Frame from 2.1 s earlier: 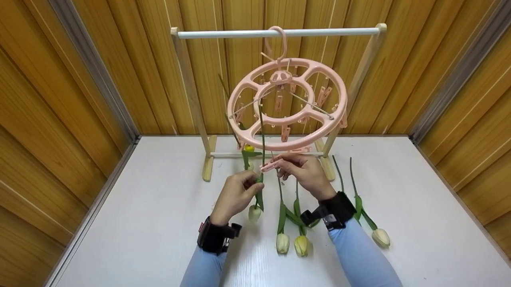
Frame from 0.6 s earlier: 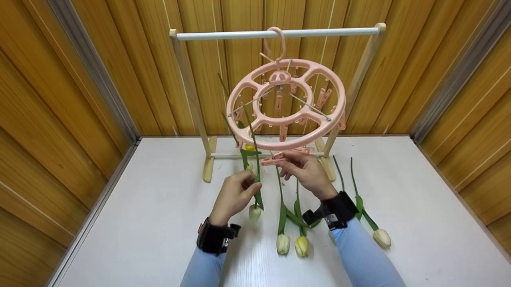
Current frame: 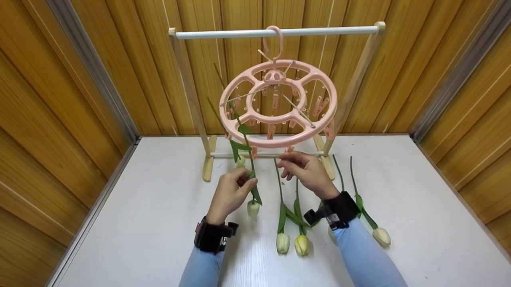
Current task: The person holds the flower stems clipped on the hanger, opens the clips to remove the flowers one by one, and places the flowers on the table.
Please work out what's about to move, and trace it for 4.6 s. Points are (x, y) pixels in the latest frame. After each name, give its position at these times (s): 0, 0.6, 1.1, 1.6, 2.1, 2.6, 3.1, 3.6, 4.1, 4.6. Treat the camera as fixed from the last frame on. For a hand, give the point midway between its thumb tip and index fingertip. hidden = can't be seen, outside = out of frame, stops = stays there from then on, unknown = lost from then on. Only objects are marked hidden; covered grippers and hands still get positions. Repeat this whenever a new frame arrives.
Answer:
white tulip: (252, 167) (240, 165) (232, 166) (232, 170) (235, 178) (243, 187) (249, 192) (255, 196) (258, 199) (260, 202)
left hand: (259, 184) (249, 177) (241, 177) (240, 181) (242, 188) (249, 194) (255, 199) (260, 203) (262, 206) (262, 210)
right hand: (285, 163) (291, 172) (300, 177) (304, 183) (307, 186) (303, 188) (299, 190) (295, 192) (293, 194) (292, 196)

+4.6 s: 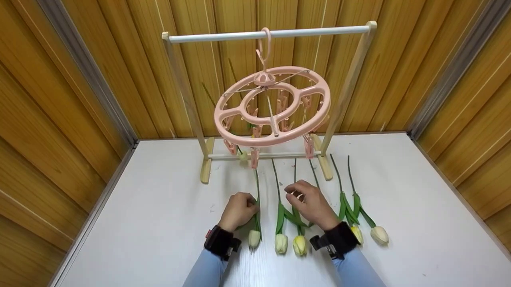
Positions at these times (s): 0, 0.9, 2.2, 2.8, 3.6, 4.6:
white tulip: (232, 137) (232, 137) (232, 137) (232, 137) (232, 137) (242, 150)
left hand: (260, 211) (262, 212) (256, 199) (240, 168) (230, 134) (246, 149)
right hand: (289, 196) (287, 199) (288, 197) (284, 184) (278, 172) (270, 173)

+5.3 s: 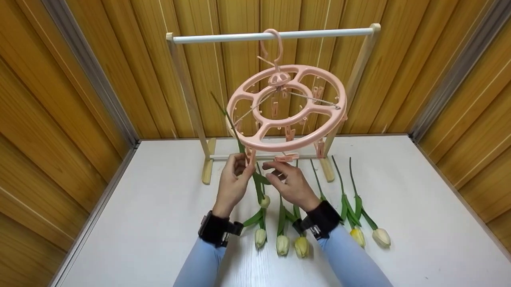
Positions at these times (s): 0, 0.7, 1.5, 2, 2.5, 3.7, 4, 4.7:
white tulip: (252, 166) (253, 172) stops
left hand: (256, 162) (259, 168) (260, 175) (268, 189) (266, 188) stops
right hand: (268, 173) (262, 160) (260, 157) (264, 156) stops

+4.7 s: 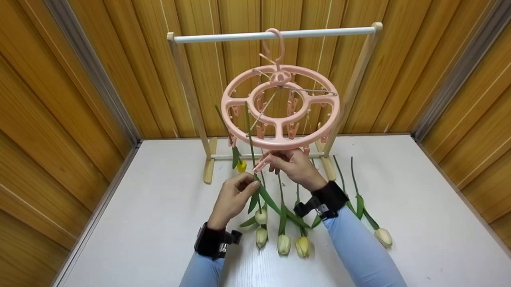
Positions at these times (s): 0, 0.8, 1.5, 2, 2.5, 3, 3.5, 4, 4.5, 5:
white tulip: (255, 175) (255, 175) (253, 175) (248, 175) (238, 174) (229, 172) (218, 172) (209, 173) (209, 181) (215, 186)
left hand: (264, 186) (263, 187) (260, 187) (256, 184) (246, 181) (237, 179) (227, 178) (218, 178) (217, 186) (222, 191)
right hand: (268, 158) (269, 158) (269, 158) (270, 155) (271, 151) (276, 158) (281, 164) (292, 172) (297, 183) (295, 189)

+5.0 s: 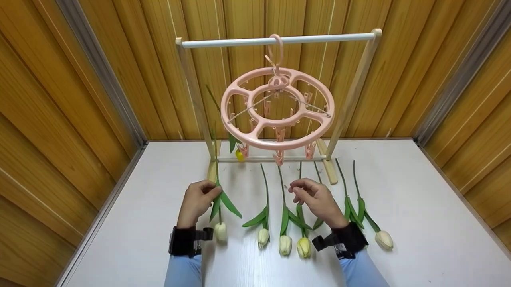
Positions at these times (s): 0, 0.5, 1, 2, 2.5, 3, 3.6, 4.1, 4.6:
white tulip: (218, 186) (224, 190) (230, 195) (240, 205) stops
left hand: (225, 191) (231, 197) (234, 202) (241, 211) (242, 212) (241, 212) (234, 191) (230, 159) (233, 139)
right hand: (296, 190) (292, 193) (290, 195) (289, 196) (288, 197) (288, 198) (291, 194) (289, 188) (288, 175)

